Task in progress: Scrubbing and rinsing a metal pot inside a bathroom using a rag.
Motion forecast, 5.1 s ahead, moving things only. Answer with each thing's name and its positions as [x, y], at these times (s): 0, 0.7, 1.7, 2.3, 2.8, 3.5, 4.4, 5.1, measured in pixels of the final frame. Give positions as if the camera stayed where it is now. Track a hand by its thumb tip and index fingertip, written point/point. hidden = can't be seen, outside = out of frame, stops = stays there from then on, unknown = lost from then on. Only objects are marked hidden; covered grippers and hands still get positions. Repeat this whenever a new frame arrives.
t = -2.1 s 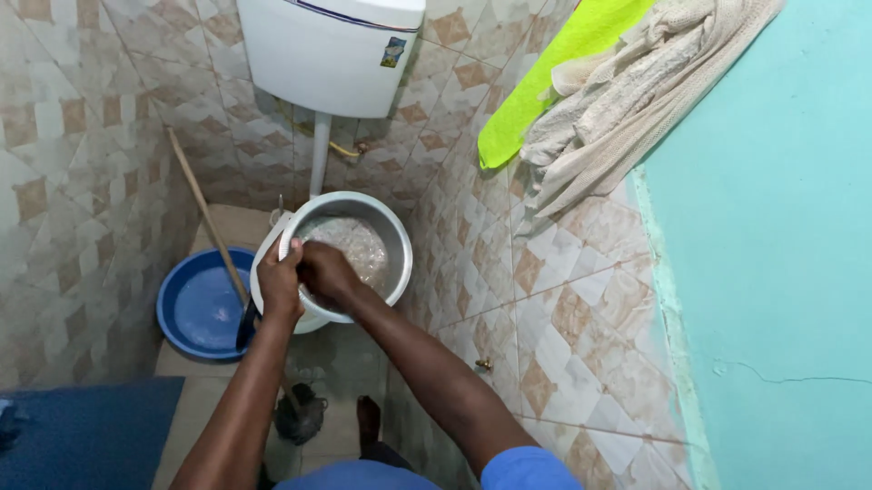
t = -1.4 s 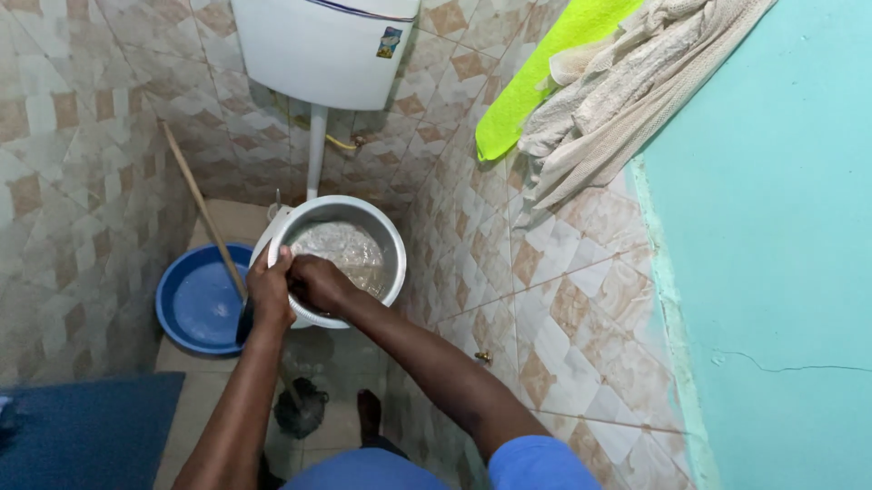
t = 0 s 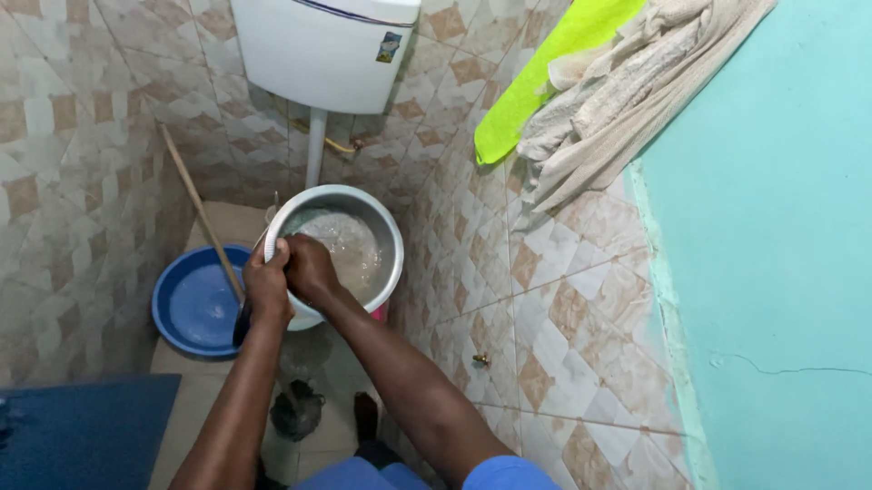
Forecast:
round metal pot: [334, 253] [342, 240] [327, 239] [323, 239] [326, 245] [336, 243] [343, 262] [326, 244]
red scrubbing rag: hidden [299, 237] hidden [317, 242] [316, 235] [312, 245] [318, 222] [300, 249]
left hand: [284, 239]/[281, 227] [289, 232]/[285, 216] [270, 223]/[271, 209] [272, 229]/[267, 214] [275, 234]/[271, 218] [293, 262]/[280, 219] [307, 285]/[315, 279] [297, 274]/[266, 241]
right hand: [279, 253]/[275, 249] [309, 212]/[307, 196] [328, 268]/[287, 241] [325, 251]/[325, 226] [329, 236]/[328, 218] [323, 261]/[324, 238] [338, 238]/[326, 222] [305, 255]/[305, 243]

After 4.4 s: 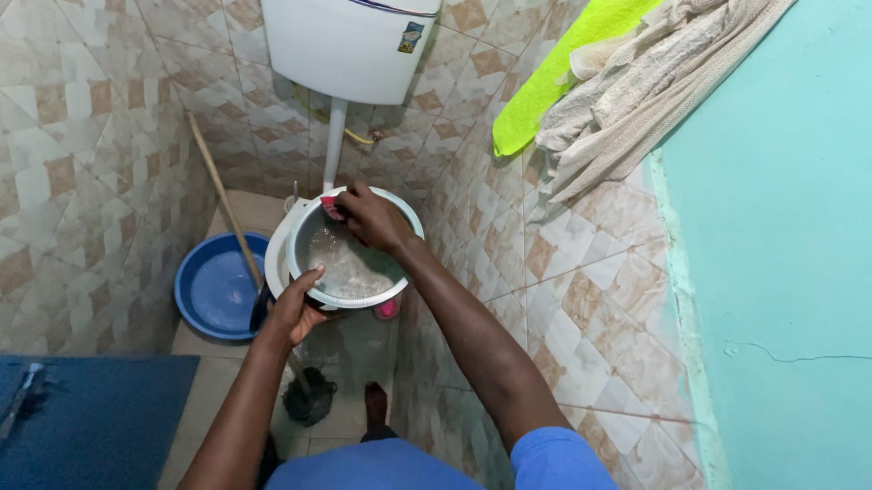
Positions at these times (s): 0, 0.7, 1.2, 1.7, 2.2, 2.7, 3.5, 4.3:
round metal pot: [354, 248] [339, 229] [350, 221] [343, 215] [345, 217] [346, 224] [351, 217] [342, 218]
red scrubbing rag: [332, 207] [313, 233] [322, 219] [311, 219] [314, 223] [301, 225] [325, 210] [296, 226]
left hand: [319, 269]/[326, 263] [310, 257]/[280, 223] [320, 250]/[287, 211] [313, 243]/[281, 204] [312, 239]/[280, 203] [308, 236]/[286, 206] [318, 249]/[294, 201] [307, 244]/[286, 203]
right hand: [351, 223]/[340, 207] [318, 239]/[318, 227] [326, 202]/[328, 192] [318, 200]/[316, 191] [318, 214]/[321, 207] [305, 234]/[301, 226] [333, 194]/[333, 185] [297, 235]/[294, 225]

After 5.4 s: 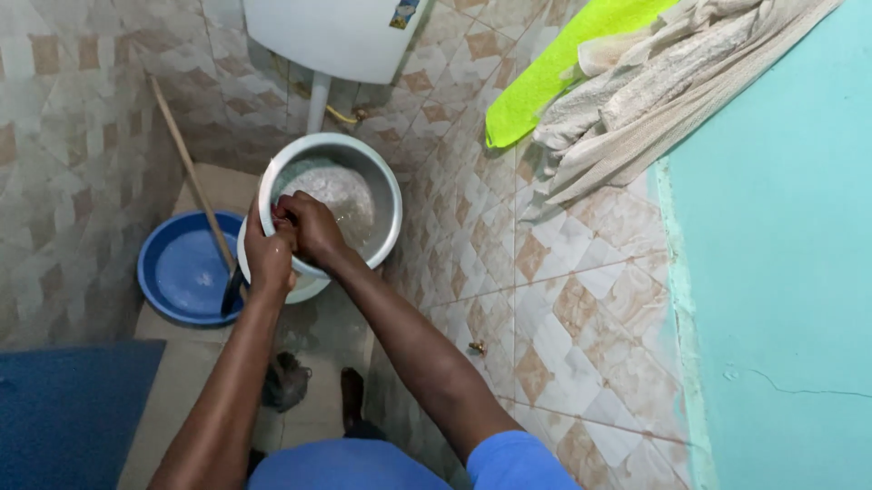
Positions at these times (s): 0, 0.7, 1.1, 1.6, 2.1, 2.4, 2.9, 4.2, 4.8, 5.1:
round metal pot: [330, 206] [345, 215] [341, 215] [337, 218] [333, 215] [344, 216] [336, 213] [334, 213] [342, 222] [338, 211]
red scrubbing rag: [281, 214] [312, 212] [290, 218] [286, 227] [281, 224] [316, 204] [307, 204] [291, 225] [311, 218] [304, 217]
left hand: [291, 235]/[272, 189] [309, 247]/[284, 194] [301, 240]/[283, 191] [298, 245]/[283, 200] [295, 243]/[287, 214] [305, 250]/[287, 209] [301, 248]/[284, 209] [299, 248]/[288, 212] [304, 253]/[285, 205] [302, 249]/[284, 203]
right hand: [282, 221]/[281, 214] [326, 179]/[320, 188] [298, 226]/[295, 216] [290, 232]/[284, 219] [288, 236]/[283, 228] [322, 189]/[320, 180] [316, 183]/[306, 180] [298, 202]/[290, 204] [312, 188]/[303, 196] [309, 197]/[297, 181]

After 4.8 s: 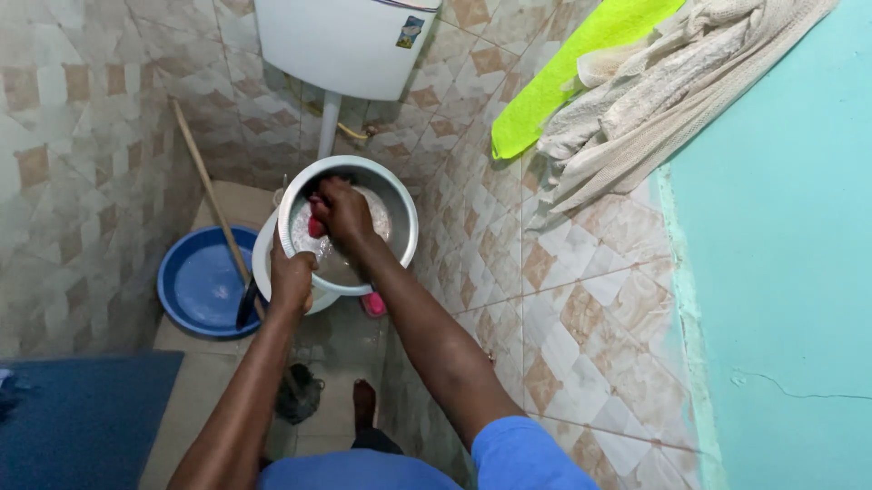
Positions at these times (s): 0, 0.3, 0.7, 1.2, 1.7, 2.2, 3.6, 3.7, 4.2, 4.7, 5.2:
round metal pot: [347, 225] [343, 214] [344, 222] [350, 221] [341, 221] [343, 219] [317, 200] [322, 212] [328, 216] [317, 216] [328, 217]
red scrubbing rag: [316, 222] [310, 221] [295, 231] [324, 215] [296, 234] [301, 216] [273, 227] [278, 232] [286, 192] [290, 232] [290, 232]
left hand: [310, 256]/[291, 209] [308, 253]/[290, 207] [307, 252]/[298, 221] [315, 256]/[294, 211] [306, 256]/[298, 219] [309, 259]/[294, 221] [290, 235]/[280, 195] [285, 239]/[263, 198] [294, 258]/[258, 216] [294, 254]/[266, 230] [284, 215]/[277, 185]
right hand: [317, 192]/[308, 200] [314, 201]/[302, 186] [301, 226]/[299, 217] [324, 185]/[315, 188] [297, 237]/[288, 225] [290, 207]/[293, 198] [274, 243]/[274, 238] [265, 236]/[274, 243] [296, 172]/[304, 172] [374, 200]/[371, 169] [337, 212]/[317, 183]

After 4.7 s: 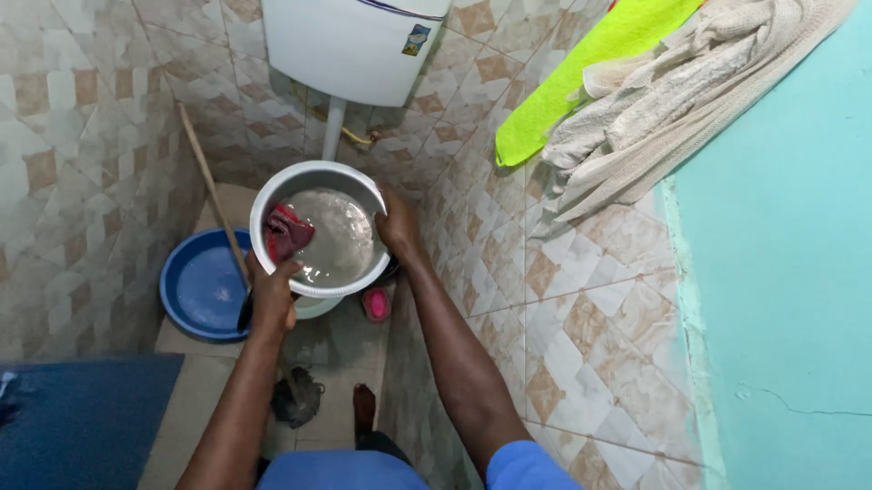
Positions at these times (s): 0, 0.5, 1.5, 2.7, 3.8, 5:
round metal pot: [322, 229] [332, 230] [324, 230] [327, 217] [341, 247] [350, 256]
red scrubbing rag: [286, 233] [286, 233] [285, 255] [285, 238] [310, 229] [326, 237]
left hand: [298, 266]/[271, 242] [289, 228]/[283, 198] [268, 221]/[273, 212] [269, 208]/[278, 210] [288, 240]/[286, 227] [326, 300]/[327, 285]
right hand: [378, 214]/[375, 183] [341, 226]/[323, 196] [277, 257]/[277, 246] [284, 254]/[281, 246] [311, 211]/[313, 206] [329, 233]/[331, 221]

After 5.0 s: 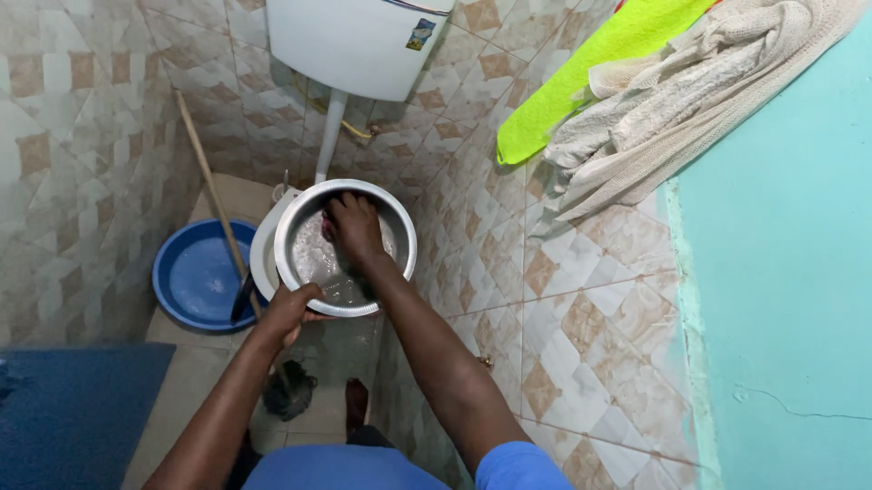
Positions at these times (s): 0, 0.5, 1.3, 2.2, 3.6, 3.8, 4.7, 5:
round metal pot: [346, 248] [339, 231] [350, 232] [347, 235] [351, 245] stops
red scrubbing rag: [328, 225] [297, 224] [312, 223] [310, 226] [317, 229] [307, 240] hidden hidden
left hand: [322, 290]/[322, 276] [319, 276]/[320, 265] [326, 275]/[303, 247] [323, 278]/[320, 269] [325, 287]/[289, 246] [317, 284]/[296, 247] [312, 286]/[290, 246] [312, 288]/[284, 244]
right hand: [326, 223]/[328, 212] [299, 218]/[298, 206] [295, 241]/[291, 233] [311, 223]/[307, 210] [315, 229]/[314, 219] [302, 256]/[296, 248] [327, 262]/[301, 237] [328, 262]/[317, 231]

